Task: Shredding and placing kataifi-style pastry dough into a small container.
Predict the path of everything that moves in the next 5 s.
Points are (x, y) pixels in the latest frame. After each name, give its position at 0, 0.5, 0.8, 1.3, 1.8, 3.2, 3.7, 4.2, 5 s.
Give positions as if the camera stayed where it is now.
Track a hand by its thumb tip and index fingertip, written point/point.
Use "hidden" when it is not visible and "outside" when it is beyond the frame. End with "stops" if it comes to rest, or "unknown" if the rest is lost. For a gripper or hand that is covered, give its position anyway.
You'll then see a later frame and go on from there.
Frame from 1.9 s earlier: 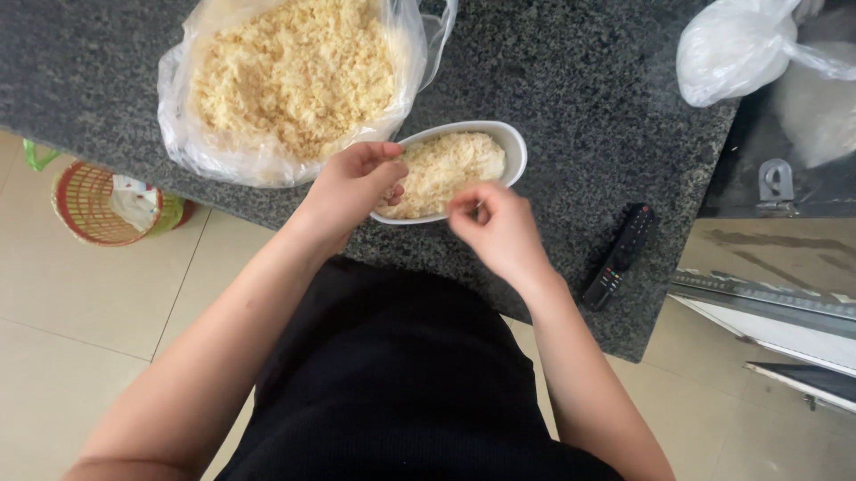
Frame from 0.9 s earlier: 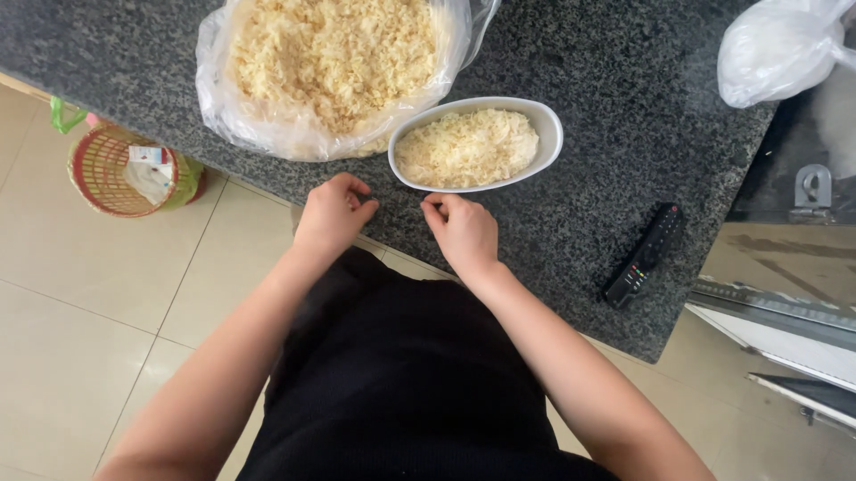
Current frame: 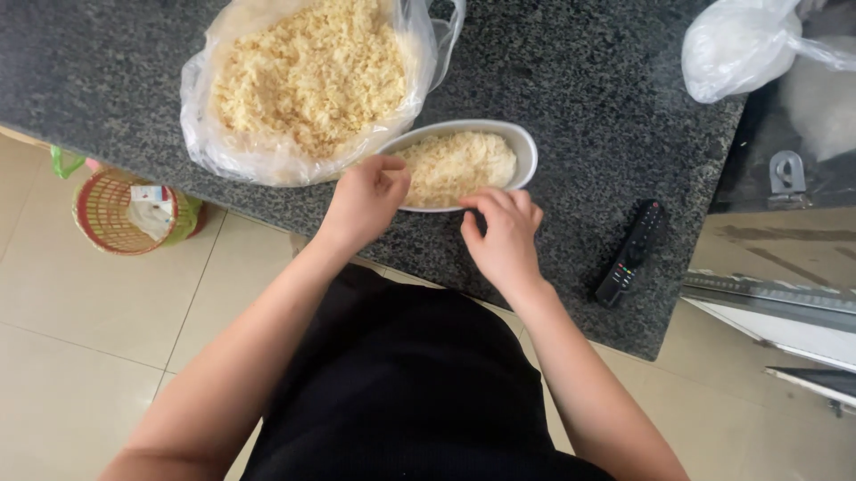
small clump of shredded pastry dough: (393, 205) (425, 190) (444, 185) (446, 181) (439, 184) (444, 185) (448, 188) (454, 186) (440, 193)
left hand: (405, 177)/(397, 167) (406, 164)/(430, 154) (432, 183)/(444, 153) (446, 186)/(453, 151) (446, 187)/(446, 160) (446, 193)/(453, 149) (447, 198)/(456, 145) (445, 184)/(454, 155) (441, 178)/(445, 184)
right hand: (467, 219)/(463, 205) (473, 202)/(475, 195) (460, 199)/(471, 188) (493, 187)/(496, 186) (496, 185)/(495, 187) (473, 189)/(480, 183) (463, 194)/(469, 187) (469, 189)/(474, 184) (484, 187)/(488, 185)

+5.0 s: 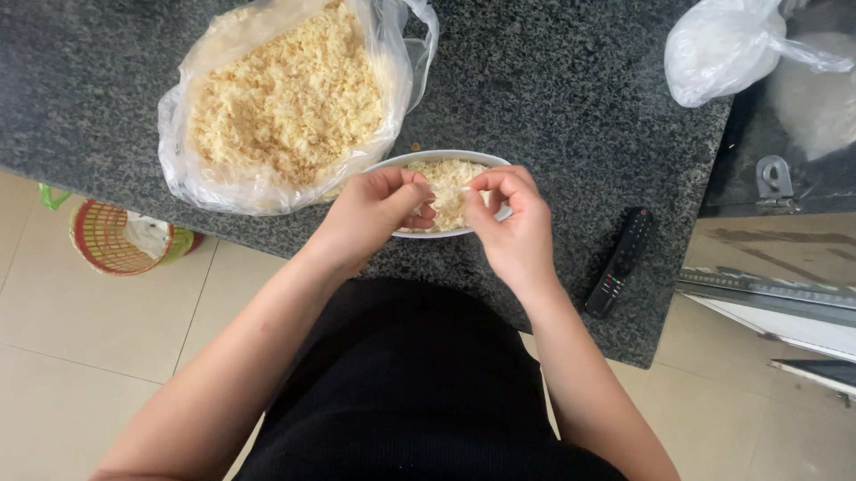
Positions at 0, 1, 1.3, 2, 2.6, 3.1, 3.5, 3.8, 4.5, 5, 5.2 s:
small clump of shredded pastry dough: (424, 203) (394, 181) (383, 188) (430, 196) (425, 197) (439, 203) (436, 201) (437, 197) (439, 203) stops
left hand: (425, 188)/(429, 194) (390, 173)/(393, 155) (375, 175)/(386, 164) (424, 192)/(440, 185) (421, 190)/(431, 185) (431, 194)/(446, 191) (429, 197)/(440, 190) (434, 206)/(438, 179) (435, 200)/(437, 199) (440, 207)/(430, 203) (442, 208)/(431, 204)
right hand: (467, 196)/(472, 193) (431, 222)/(432, 214) (402, 224)/(398, 213) (442, 197)/(439, 185) (472, 193)/(474, 191) (453, 197)/(450, 196) (470, 191)/(480, 186) (446, 201)/(450, 192) (448, 206)/(452, 201) stops

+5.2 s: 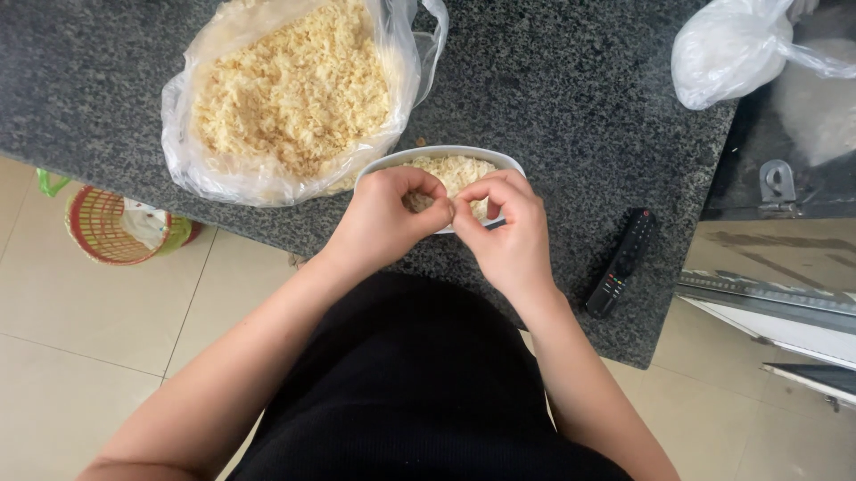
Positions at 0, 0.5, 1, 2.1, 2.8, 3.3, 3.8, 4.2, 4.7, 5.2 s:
small clump of shredded pastry dough: (448, 202) (447, 192) (438, 196) (429, 190) (445, 203) (450, 198) (435, 196) (446, 193) (449, 202) (437, 191)
left hand: (449, 205)/(438, 201) (442, 196)/(437, 197) (430, 192)/(442, 173) (440, 197)/(439, 160) (444, 193)/(452, 202) (443, 195)/(445, 197) (436, 192)/(438, 193) (442, 198)/(441, 197) (448, 204)/(440, 204) (436, 193)/(434, 192)
right hand: (454, 209)/(461, 203) (455, 201)/(458, 191) (453, 199)/(458, 188) (449, 205)/(456, 196) (462, 196)/(467, 194) (454, 208)/(461, 198) (487, 185)/(497, 187) (455, 199)/(456, 196) (454, 206)/(462, 200) (491, 180)/(490, 181)

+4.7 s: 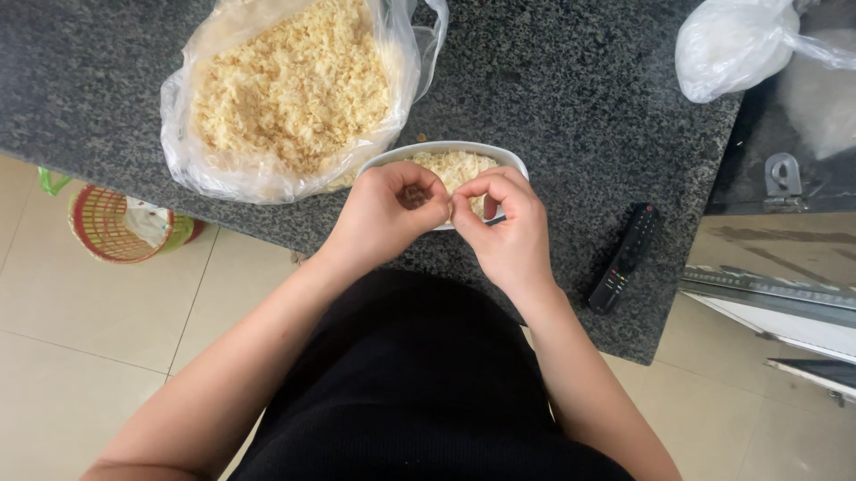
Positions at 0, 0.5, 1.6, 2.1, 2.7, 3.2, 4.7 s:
small clump of shredded pastry dough: (448, 200) (436, 189) (440, 192) (432, 190) (432, 190) (447, 189) (437, 189)
left hand: (447, 203)/(439, 203) (435, 192)/(433, 190) (440, 198)/(436, 196) (426, 204)/(441, 158) (432, 196)/(441, 147) (440, 192)/(441, 193) (439, 189)/(438, 189)
right hand: (454, 204)/(461, 198) (490, 178)/(490, 179) (467, 191)/(473, 190) (465, 189)/(471, 183) (445, 201)/(446, 179) (453, 196)/(460, 187) (498, 175)/(492, 178)

